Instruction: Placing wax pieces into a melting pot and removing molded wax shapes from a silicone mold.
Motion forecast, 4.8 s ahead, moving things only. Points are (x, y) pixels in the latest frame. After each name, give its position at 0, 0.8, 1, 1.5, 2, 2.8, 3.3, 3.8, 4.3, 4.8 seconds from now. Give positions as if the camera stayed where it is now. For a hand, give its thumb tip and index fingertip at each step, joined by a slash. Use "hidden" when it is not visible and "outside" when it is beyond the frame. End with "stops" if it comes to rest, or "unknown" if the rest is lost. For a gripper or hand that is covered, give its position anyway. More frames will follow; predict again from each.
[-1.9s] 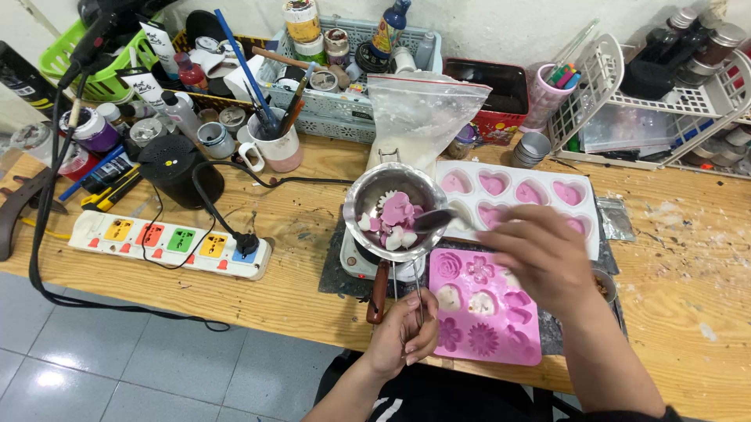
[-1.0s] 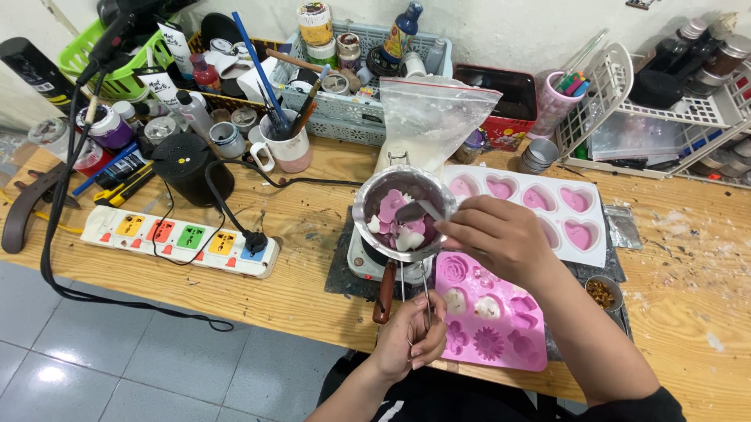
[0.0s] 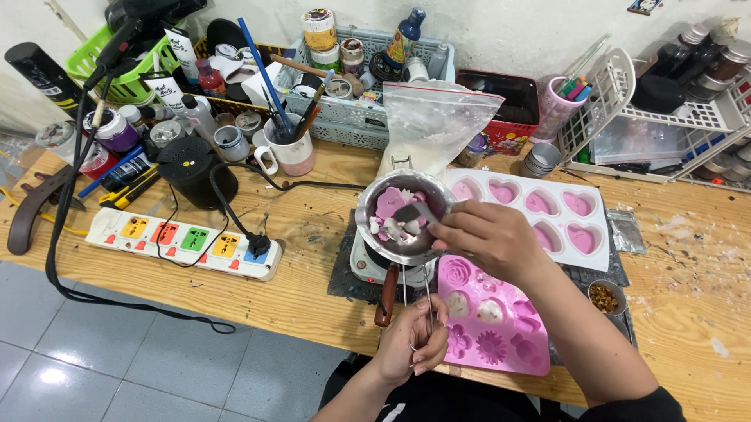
metal spoon: (422, 211) (427, 207) (429, 214) (435, 212) (416, 212) (431, 215) (434, 209) (425, 219) (440, 215) (415, 221)
left hand: (421, 301)/(441, 321) (420, 301)/(441, 321) (422, 302)/(443, 322) (421, 302)/(444, 323) (420, 302)/(442, 323) (417, 302)/(436, 324) (413, 299)/(424, 324) (410, 299)/(421, 321) (405, 296)/(423, 321) (399, 292)/(422, 323)
right hand: (434, 245)/(435, 230) (443, 242)/(439, 225) (439, 247)/(438, 232) (443, 241)/(445, 227) (433, 245)/(424, 228) (441, 211)/(442, 212) (437, 230)/(442, 221) (432, 247)/(432, 235) (450, 203)/(457, 208) (425, 257)/(425, 242)

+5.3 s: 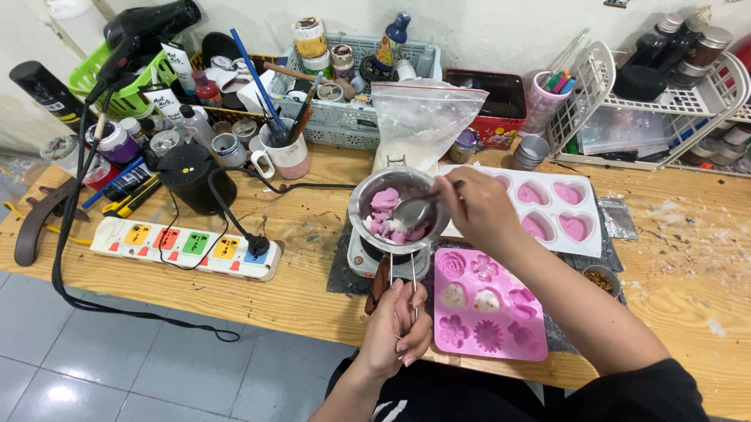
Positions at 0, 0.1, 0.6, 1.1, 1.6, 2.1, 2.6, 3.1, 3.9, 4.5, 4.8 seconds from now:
metal spoon: (425, 202) (427, 190) (410, 201) (424, 196) (405, 196) (407, 203) (420, 191) (408, 217) (421, 203) (422, 205) (408, 207)
right hand: (437, 185)/(441, 192) (446, 182)/(449, 188) (427, 239)/(418, 220) (431, 185)/(440, 187) (424, 232)/(416, 214) (429, 238)/(416, 221) (429, 219)/(427, 204) (425, 238)/(424, 226) (432, 227)/(430, 215) (431, 230)/(433, 219) (428, 234)/(416, 216)

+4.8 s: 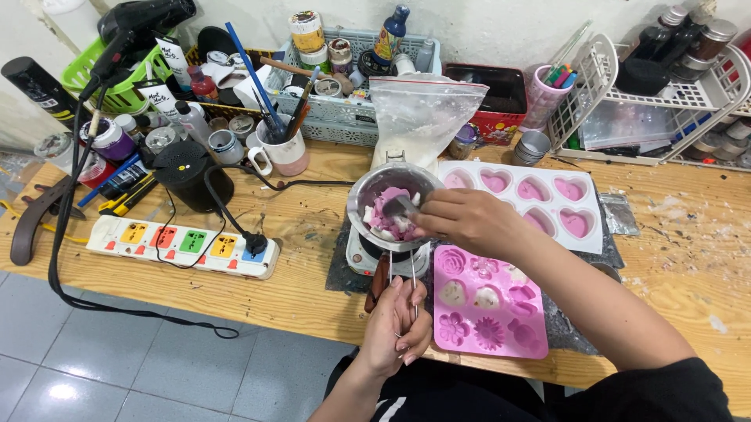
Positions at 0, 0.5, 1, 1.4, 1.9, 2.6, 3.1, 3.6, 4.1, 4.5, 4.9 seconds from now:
metal spoon: (406, 205) (410, 188) (415, 194) (411, 193) (412, 192) (419, 189) (421, 184) (419, 196) (411, 201) (426, 191) (423, 203)
left hand: (391, 276)/(415, 303) (392, 276)/(416, 304) (392, 277)/(416, 302) (391, 276)/(415, 303) (392, 275)/(415, 302) (390, 276)/(415, 303) (389, 276)/(414, 303) (390, 276)/(415, 302) (389, 274)/(414, 301) (384, 275)/(407, 302) (376, 273)/(396, 300)
right hand: (426, 232)/(415, 214) (434, 225)/(416, 208) (438, 230)/(424, 213) (420, 212)/(425, 205) (429, 227)/(421, 208) (431, 225)/(428, 207) (440, 197)/(439, 188) (431, 224)/(430, 211) (417, 227)/(420, 217) (436, 198)/(443, 194) (433, 202)/(441, 203)

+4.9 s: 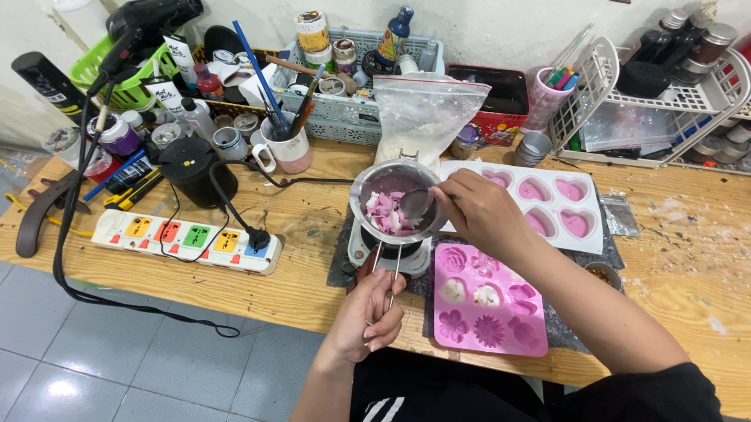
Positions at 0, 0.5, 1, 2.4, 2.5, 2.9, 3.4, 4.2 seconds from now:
metal spoon: (424, 198) (425, 191) (426, 191) (457, 202) stops
pink silicone flower mold: (489, 299) (489, 299) (489, 299) (500, 288) stops
left hand: (377, 266)/(396, 293) (371, 273)/(401, 285) (428, 324)/(433, 307) (525, 262)/(523, 234) (525, 250)/(522, 231) (527, 236)/(517, 235) (522, 235)/(512, 239) (516, 241)/(507, 236)
right hand: (434, 195)/(442, 196) (444, 214)/(437, 200) (444, 234)/(437, 202) (543, 256)/(548, 258) stops

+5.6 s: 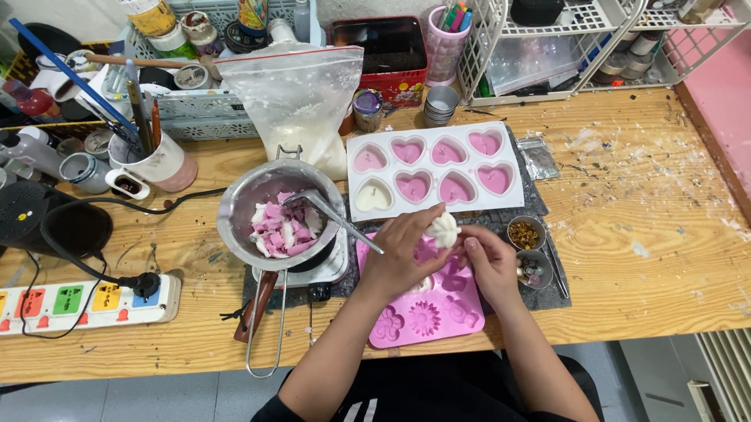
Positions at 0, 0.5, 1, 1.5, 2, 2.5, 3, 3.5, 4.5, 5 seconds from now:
white molded wax shape: (442, 230) (456, 224) (453, 223) (445, 229) (442, 236) (445, 233) (450, 237) (453, 245) (450, 240) (298, 209)
left hand: (449, 254)/(440, 204) (450, 252)/(437, 199) (435, 228)/(437, 218) (430, 227)/(441, 213) (431, 229)/(438, 217) (434, 230)/(441, 220) (439, 231)/(442, 224) (444, 242)/(433, 250) (431, 238)/(427, 222) (427, 252)/(426, 235)
right hand: (466, 239)/(460, 230) (471, 233)/(465, 235) (457, 243)/(451, 242) (458, 242)/(460, 234) (448, 251)/(445, 248) (457, 241)/(451, 244) (460, 238)/(451, 243) (465, 243)/(449, 247) (449, 244)/(442, 244) (291, 211)/(283, 196)

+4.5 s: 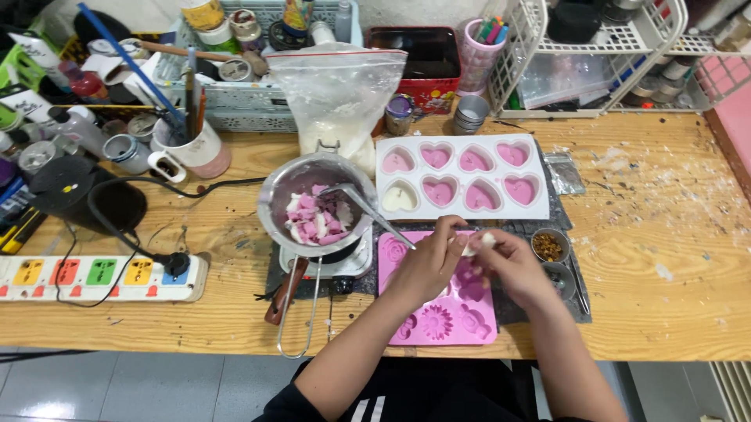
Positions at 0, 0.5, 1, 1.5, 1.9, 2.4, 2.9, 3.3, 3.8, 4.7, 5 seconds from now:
metal spoon: (370, 211) (370, 211) (370, 211) (370, 211) (370, 211) (350, 194) (345, 197) (335, 200) (341, 192) (330, 208) (338, 186)
white molded wax shape: (479, 243) (342, 197) (302, 214) stops
left hand: (464, 237)/(459, 222) (457, 252)/(456, 235) (441, 248)/(440, 231) (456, 246)/(455, 224) (395, 299)/(411, 290) (256, 324)/(338, 326) (313, 299)/(351, 290) (282, 287)/(341, 272) (318, 310)/(345, 284) (313, 281)/(352, 271) (318, 282)/(338, 288)
right hand: (478, 246)/(470, 246) (343, 195)/(335, 181) (347, 202)/(335, 185) (450, 198)/(431, 200) (429, 258)/(412, 219) (367, 218)/(347, 199) (370, 234)/(347, 219) (359, 233)/(338, 218) (362, 231)/(343, 215) (346, 235)/(327, 224) (350, 211)/(339, 198)

